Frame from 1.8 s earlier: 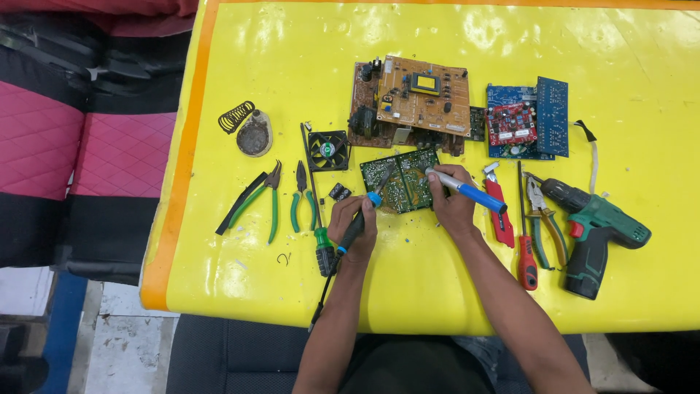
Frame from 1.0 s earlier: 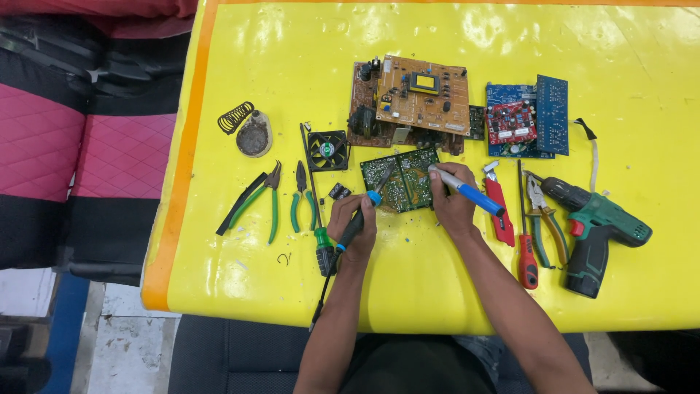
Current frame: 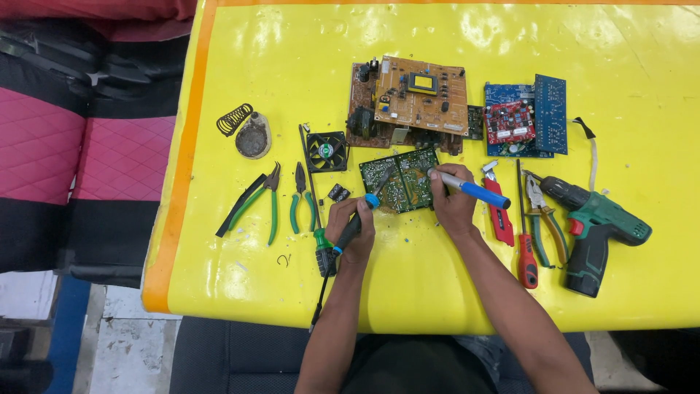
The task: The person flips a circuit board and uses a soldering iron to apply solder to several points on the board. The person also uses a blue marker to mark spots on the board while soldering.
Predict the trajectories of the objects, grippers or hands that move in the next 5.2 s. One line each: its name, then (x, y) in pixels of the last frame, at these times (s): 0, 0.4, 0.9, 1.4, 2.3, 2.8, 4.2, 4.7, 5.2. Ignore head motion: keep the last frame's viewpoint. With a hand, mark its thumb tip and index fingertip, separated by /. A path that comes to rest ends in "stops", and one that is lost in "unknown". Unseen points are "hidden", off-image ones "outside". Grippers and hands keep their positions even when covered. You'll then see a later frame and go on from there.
blue and grey marker: (467, 187) (467, 189) (469, 188) (473, 190) (467, 185) (478, 191) (456, 211) (461, 204) (469, 191)
left hand: (361, 200)/(364, 204) (359, 201)/(362, 205) (358, 203)/(361, 205) (357, 203)/(361, 205) (358, 203)/(364, 204) (357, 203)/(362, 206) (356, 206)/(363, 208) (357, 210)/(361, 211) (353, 212)/(357, 214)
right hand: (437, 171)/(438, 169) (438, 171)/(439, 169) (438, 172)/(439, 172) (443, 169)/(443, 171) (438, 166)/(438, 166) (442, 175)/(445, 177) (421, 194)/(426, 187) (429, 185)/(433, 182) (436, 173)/(437, 175)

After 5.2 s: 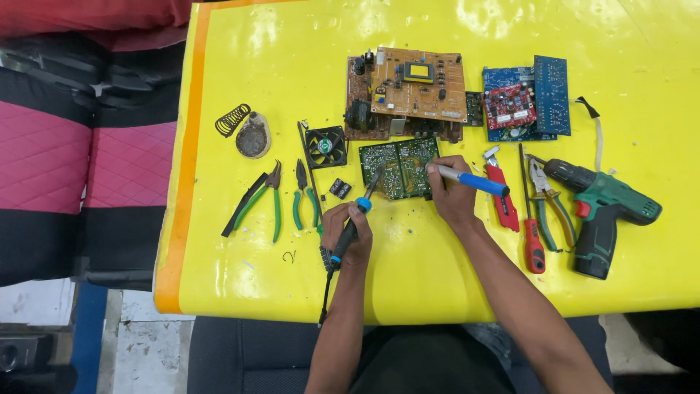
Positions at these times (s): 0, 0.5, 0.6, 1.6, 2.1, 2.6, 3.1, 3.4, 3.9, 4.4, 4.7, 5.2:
blue and grey marker: (467, 178) (477, 149) (467, 147) (462, 154) (461, 156) (460, 159) (455, 156) (458, 157) (456, 155) (463, 158) stops
right hand: (432, 163)/(434, 165) (436, 146)/(440, 149) (428, 144)/(431, 148) (429, 150)/(431, 151) stops

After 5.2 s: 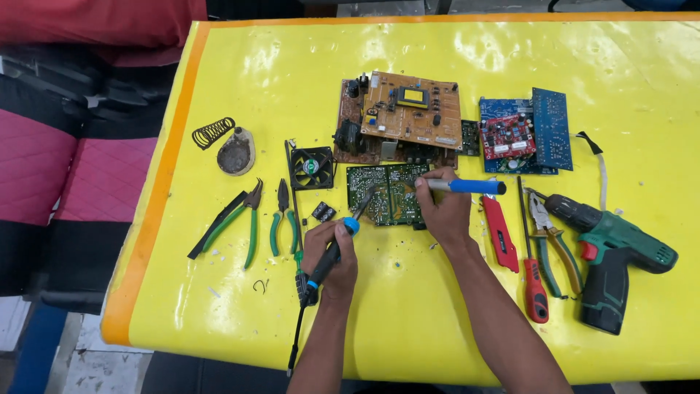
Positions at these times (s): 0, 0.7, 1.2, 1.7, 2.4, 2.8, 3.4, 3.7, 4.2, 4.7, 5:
blue and grey marker: (458, 186) (461, 183) (460, 184) (456, 185) (450, 188) (452, 185) (446, 189) (446, 189) (461, 187) (468, 183) (473, 183)
right hand: (420, 178)/(423, 181) (421, 176)/(424, 179) (419, 176)/(422, 177) (415, 176)/(420, 174) (412, 176)/(417, 175) (410, 178)/(415, 178) (405, 179)/(410, 179) (403, 181)/(408, 178) (422, 179)/(423, 176) (430, 177)/(429, 175) (433, 176)/(434, 175)

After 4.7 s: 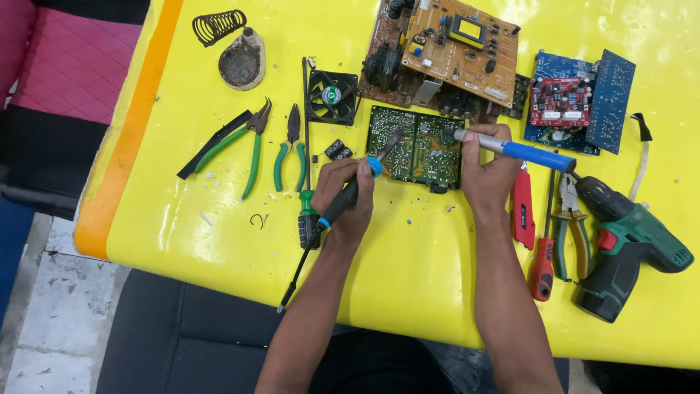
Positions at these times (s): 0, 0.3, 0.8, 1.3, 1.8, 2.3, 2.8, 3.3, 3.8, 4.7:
black and blue soldering iron: (351, 192) (354, 191) (354, 193) (354, 193) (353, 194) (352, 197) (346, 210) (342, 216) (335, 212) (330, 214)
blue and grey marker: (512, 149) (519, 151) (512, 148) (521, 148) (521, 147) (517, 150) (492, 167) (495, 156) (492, 155) (491, 151)
left hand: (363, 163)/(364, 168) (366, 162)/(367, 167) (366, 165)/(368, 169) (365, 164)/(368, 170) (365, 165)/(368, 171) (361, 169)/(365, 173) (352, 183)/(357, 187) (349, 189)/(357, 191) (343, 187)/(353, 191) (340, 188)/(349, 191)
right hand: (470, 134)/(469, 132) (475, 134)/(475, 132) (472, 134)/(472, 133) (478, 136)/(477, 136) (478, 138)/(477, 139) (477, 135)/(475, 136) (461, 139)/(458, 127) (455, 144)/(447, 150) stops

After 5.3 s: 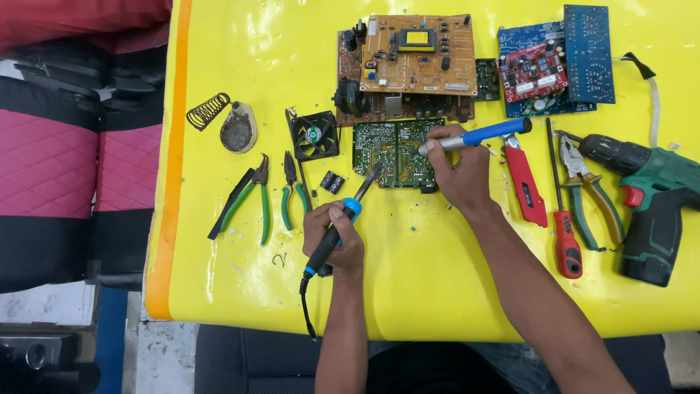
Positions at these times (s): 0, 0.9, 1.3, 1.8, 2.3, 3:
blue and grey marker: (472, 137) (475, 137) (470, 143) (475, 140) (486, 129) (487, 129)
right hand: (429, 139)/(427, 141) (430, 139)/(422, 137) (424, 147)/(421, 148) (435, 141)/(435, 144) (445, 139)/(446, 144) (446, 137)/(451, 140)

